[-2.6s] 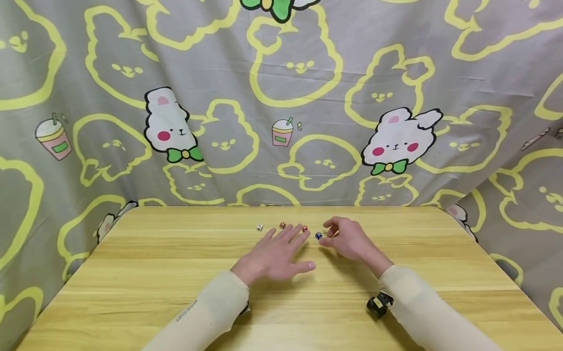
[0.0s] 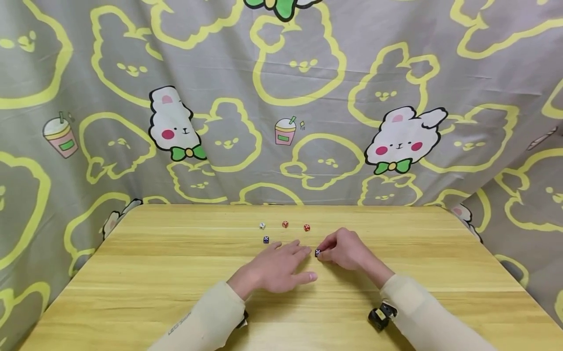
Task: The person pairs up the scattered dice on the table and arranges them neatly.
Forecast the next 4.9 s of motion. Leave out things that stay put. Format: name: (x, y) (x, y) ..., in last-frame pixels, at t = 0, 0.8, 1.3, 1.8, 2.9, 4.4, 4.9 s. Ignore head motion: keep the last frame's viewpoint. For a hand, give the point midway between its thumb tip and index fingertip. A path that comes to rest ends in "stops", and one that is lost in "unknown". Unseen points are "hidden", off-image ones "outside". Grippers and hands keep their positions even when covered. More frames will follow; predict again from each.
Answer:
blue die: (318, 253) (309, 268) (302, 278) (299, 280) (298, 282) (295, 292) (296, 293)
left hand: (315, 263) (302, 276) (297, 281) (301, 283) (301, 287) (296, 298) (296, 299)
right hand: (318, 257) (310, 275) (303, 284) (301, 286) (301, 288) (297, 301) (298, 302)

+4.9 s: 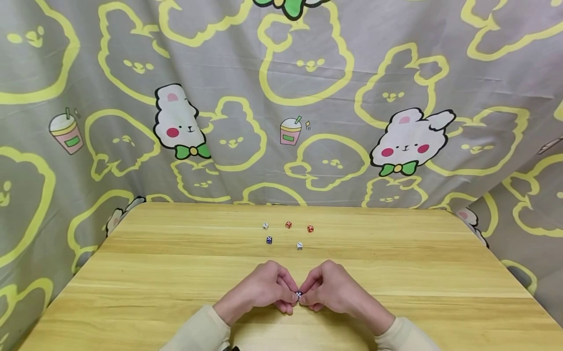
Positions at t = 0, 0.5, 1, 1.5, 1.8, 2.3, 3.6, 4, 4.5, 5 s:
right hand: (301, 304) (302, 303) (302, 303) (304, 299) (306, 287) (301, 261) (278, 241) (276, 241) (271, 244) (271, 244)

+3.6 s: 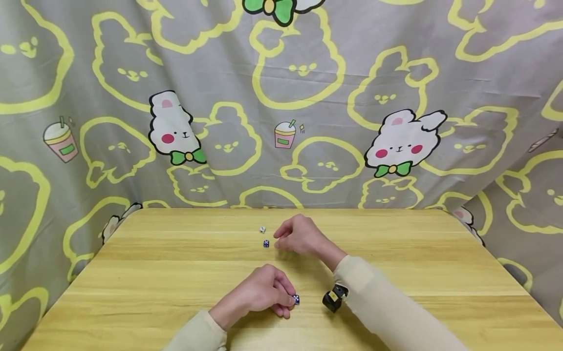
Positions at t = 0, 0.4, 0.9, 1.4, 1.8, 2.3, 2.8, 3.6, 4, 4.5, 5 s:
blue die: (267, 244) (267, 244) (267, 244) (266, 243) (266, 244) (268, 242) (273, 241) (292, 250) (299, 262) (302, 282) (300, 292)
right hand: (275, 245) (273, 244) (268, 247) (267, 248) (266, 248) (269, 247) (273, 246) (293, 254) (301, 267) (304, 289) (303, 299)

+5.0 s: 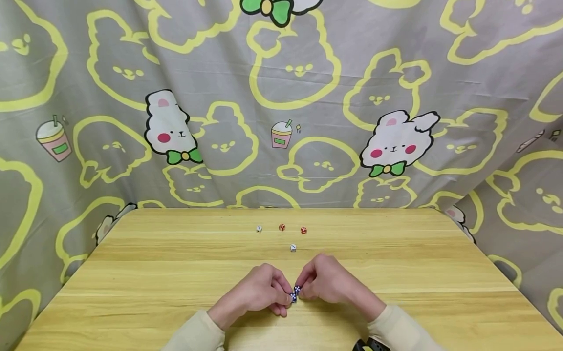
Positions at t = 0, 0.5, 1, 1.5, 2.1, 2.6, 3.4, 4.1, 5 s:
left hand: (293, 303) (293, 304) (293, 303) (293, 303) (293, 299) (293, 298) (285, 284) (263, 227) (258, 230)

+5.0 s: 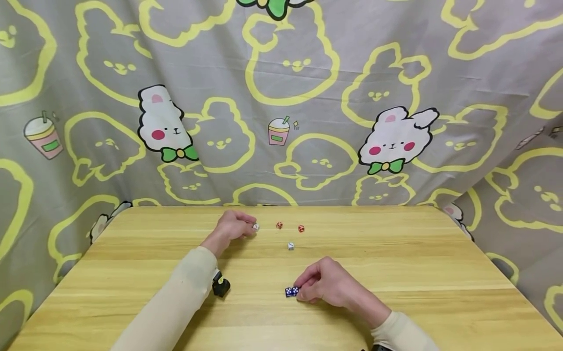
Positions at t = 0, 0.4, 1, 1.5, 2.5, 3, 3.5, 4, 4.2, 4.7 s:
white die: (255, 227) (256, 227) (257, 229) (262, 235) (275, 253) (282, 262) (284, 263) (284, 264) stops
left hand: (255, 229) (256, 230) (258, 233) (262, 238) (275, 257) (282, 267) (284, 269) (285, 270) (285, 271) (285, 275)

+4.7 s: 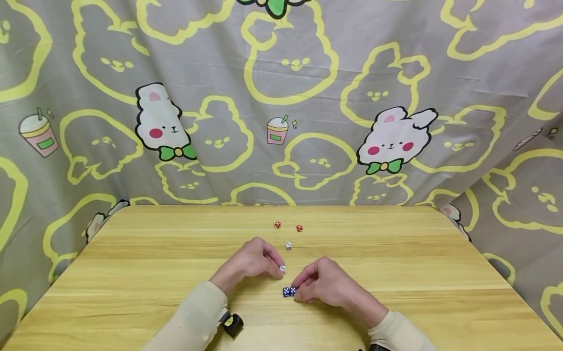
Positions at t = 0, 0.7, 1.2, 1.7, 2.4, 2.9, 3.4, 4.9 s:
right hand: (294, 297) (294, 297) (294, 297) (294, 297) (296, 280) (296, 260) (292, 251) (289, 250)

